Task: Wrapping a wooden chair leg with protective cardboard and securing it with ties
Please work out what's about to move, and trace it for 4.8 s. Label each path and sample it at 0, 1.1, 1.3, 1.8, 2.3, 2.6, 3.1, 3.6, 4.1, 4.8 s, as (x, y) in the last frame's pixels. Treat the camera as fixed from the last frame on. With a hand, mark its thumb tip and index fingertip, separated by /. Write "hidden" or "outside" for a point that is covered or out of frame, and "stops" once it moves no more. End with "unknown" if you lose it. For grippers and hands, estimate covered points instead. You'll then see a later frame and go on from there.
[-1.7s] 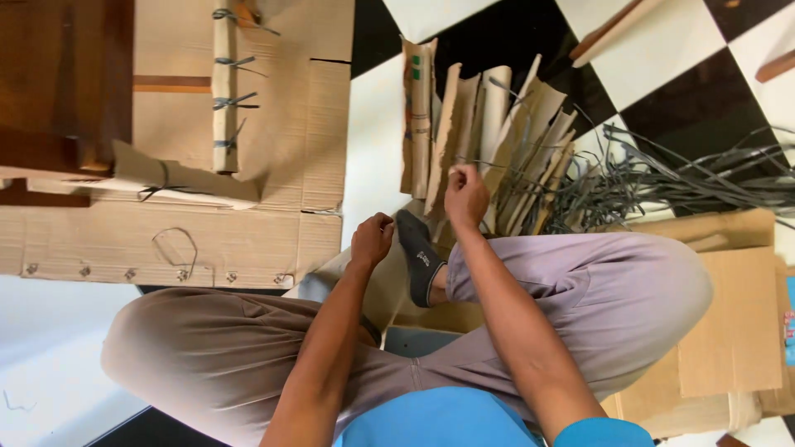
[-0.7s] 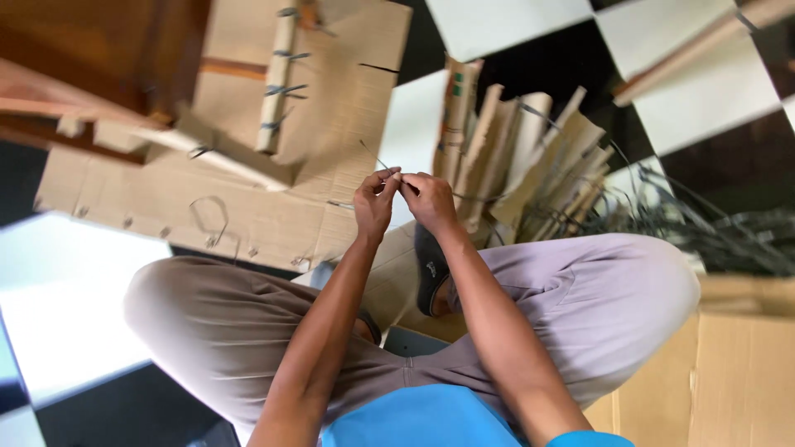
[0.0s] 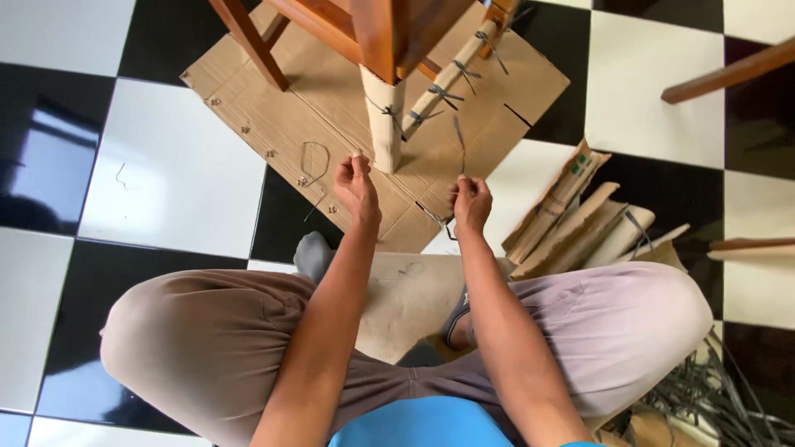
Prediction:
dark gray plastic tie: (462, 168) (414, 137) (412, 140) (411, 142) (417, 140) (421, 138) (424, 136) (410, 154) (405, 170) (407, 155)
left hand: (358, 150)/(362, 156) (379, 146)/(378, 149) (388, 148)/(388, 153) (388, 149)/(385, 149) (390, 152)/(387, 151) (390, 158)/(388, 158) (385, 156)/(383, 157) (401, 157)/(400, 160) (408, 157)/(405, 160) (418, 167)/(413, 164)
right hand: (459, 179)/(459, 180) (423, 144)/(422, 143) (418, 154)/(416, 154) (413, 159)/(412, 157) (421, 153)/(421, 150) (430, 150)/(428, 147) (432, 153)/(431, 150) (414, 166)/(413, 164) (410, 177)/(404, 178) (406, 160)/(411, 155)

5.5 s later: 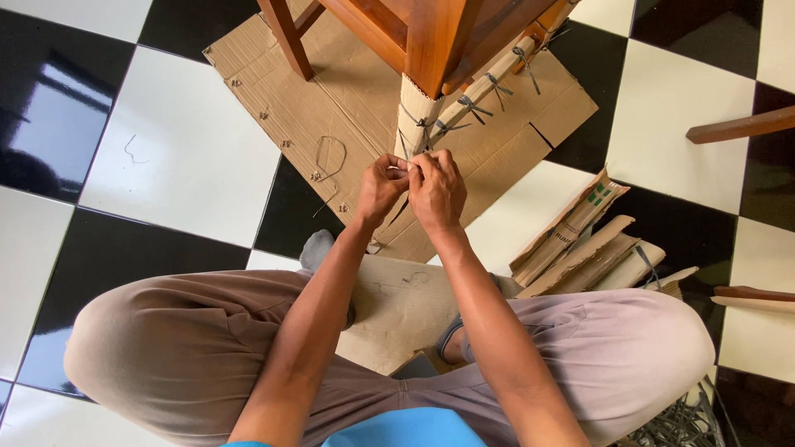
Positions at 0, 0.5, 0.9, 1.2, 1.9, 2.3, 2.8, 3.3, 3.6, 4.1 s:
left hand: (421, 174)/(410, 166) (409, 174)/(410, 172) (389, 138)/(400, 149) (404, 151)/(408, 152) (404, 155)/(403, 154) (403, 170)/(407, 154) (403, 165)/(394, 170) (388, 155)/(379, 164) (390, 158)/(380, 165) (412, 176)/(410, 179)
right hand: (413, 167)/(413, 165) (424, 169)/(415, 160) (418, 164)/(414, 160) (416, 160)/(418, 155) (413, 160)/(412, 156) (413, 164)/(410, 160) (426, 156)/(427, 152) (437, 150)/(441, 149) (427, 159)/(428, 155) (420, 162)/(414, 152)

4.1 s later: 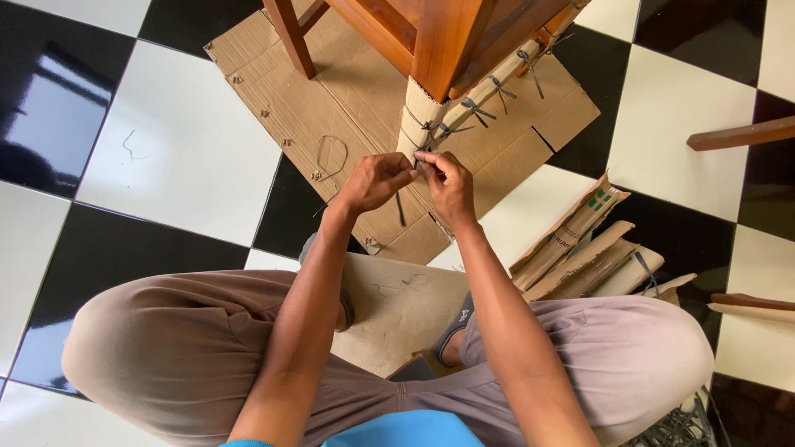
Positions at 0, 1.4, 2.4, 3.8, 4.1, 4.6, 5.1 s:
dark gray plastic tie: (420, 154) (427, 150) (432, 144) (418, 150) (428, 135) stops
left hand: (412, 178)/(410, 181) (418, 161)/(419, 161) (426, 156)/(422, 152) (412, 146)/(408, 147) (395, 145)/(399, 150) (417, 211)/(415, 210) (441, 232)/(440, 230)
right hand: (420, 164)/(414, 154) (422, 162)/(424, 155) (425, 152)/(421, 157) (404, 183)/(401, 183) (401, 209)/(400, 209) (431, 221)/(427, 220) (541, 228)/(541, 225)

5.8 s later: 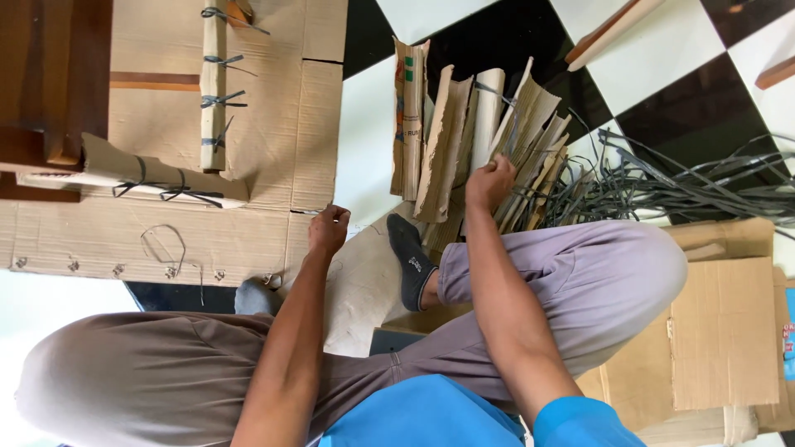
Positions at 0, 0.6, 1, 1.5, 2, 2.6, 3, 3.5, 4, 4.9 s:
dark gray plastic tie: (509, 147) (318, 193) (297, 211) (261, 150) (263, 167) (273, 182) (278, 190) (276, 200) (273, 198) (269, 199)
left hand: (347, 216)/(348, 215) (316, 183)/(319, 183) (293, 202)/(295, 203) (216, 200)/(197, 172) (225, 189)/(225, 182) (253, 196)/(254, 197) (262, 196)/(263, 198) (265, 193)/(270, 195) (284, 195)/(285, 199) (273, 207)/(275, 208)
right hand: (493, 165)/(494, 156) (326, 203)/(323, 192) (304, 217)/(303, 215) (270, 155)/(271, 151) (271, 160)/(269, 160) (280, 193)/(282, 193) (289, 207)/(290, 208) (290, 217)/(287, 219) (275, 202)/(273, 198) (279, 199)/(267, 198)

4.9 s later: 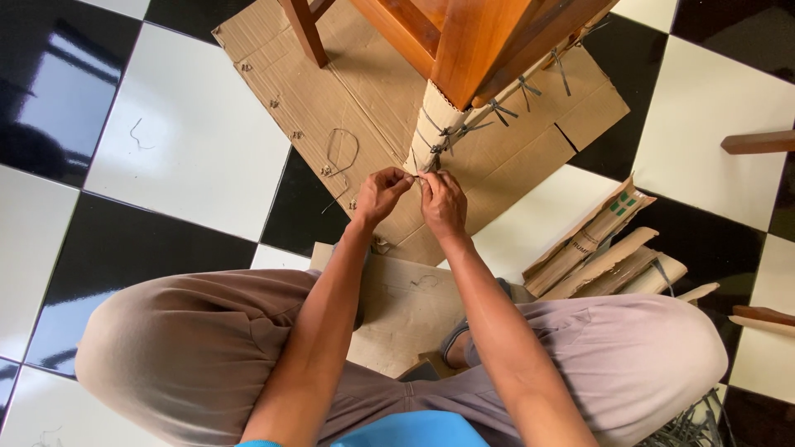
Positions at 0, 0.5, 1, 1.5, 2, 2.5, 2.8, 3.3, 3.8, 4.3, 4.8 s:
dark gray plastic tie: (416, 176) (415, 175) (413, 169) (414, 174) (418, 164) (425, 167) (431, 166) (444, 168) (437, 172) stops
left hand: (412, 184)/(411, 185) (401, 160)/(416, 170) (405, 176)/(416, 172) (408, 185)/(404, 188) (397, 168)/(392, 176) (410, 187)/(412, 183) (421, 190)/(421, 188) (421, 173)/(420, 181) stops
right hand: (425, 182)/(418, 175) (419, 180)/(423, 180) (422, 183)/(420, 180) (425, 184)/(426, 181) (438, 177)/(441, 177) (426, 182)/(428, 177) (429, 180)/(430, 177) (428, 179)/(432, 178) (421, 181)/(418, 177) (427, 178)/(427, 178) (428, 181)/(426, 175)

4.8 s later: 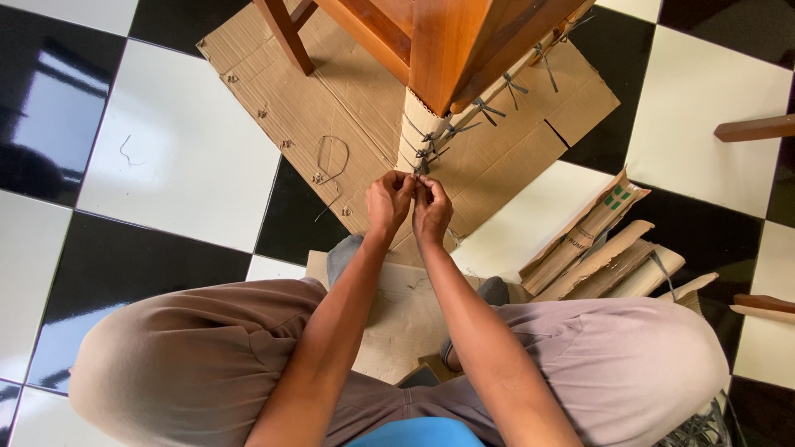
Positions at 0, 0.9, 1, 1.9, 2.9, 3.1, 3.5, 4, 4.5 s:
dark gray plastic tie: (417, 175) (419, 176) (419, 175) (413, 174) (389, 162) stops
dark gray plastic tie: (663, 268) (663, 268) (663, 268) (663, 268) (663, 268) (663, 268) (663, 268) (702, 288) (702, 292)
left hand: (411, 180)/(411, 183) (415, 177)/(411, 177) (416, 179)/(415, 177) (406, 168)/(408, 170) (404, 197)/(405, 198) (413, 216)/(411, 215) (430, 230)/(428, 228) (447, 237)/(447, 235) (450, 237)/(449, 235)
right hand: (420, 183)/(417, 176) (416, 179)/(413, 182) (416, 179)/(413, 184) (412, 191)/(413, 192) (416, 219)/(417, 216) (425, 220)/(424, 218) (496, 228)/(495, 226) (601, 297)/(604, 297) (595, 299)/(599, 295)

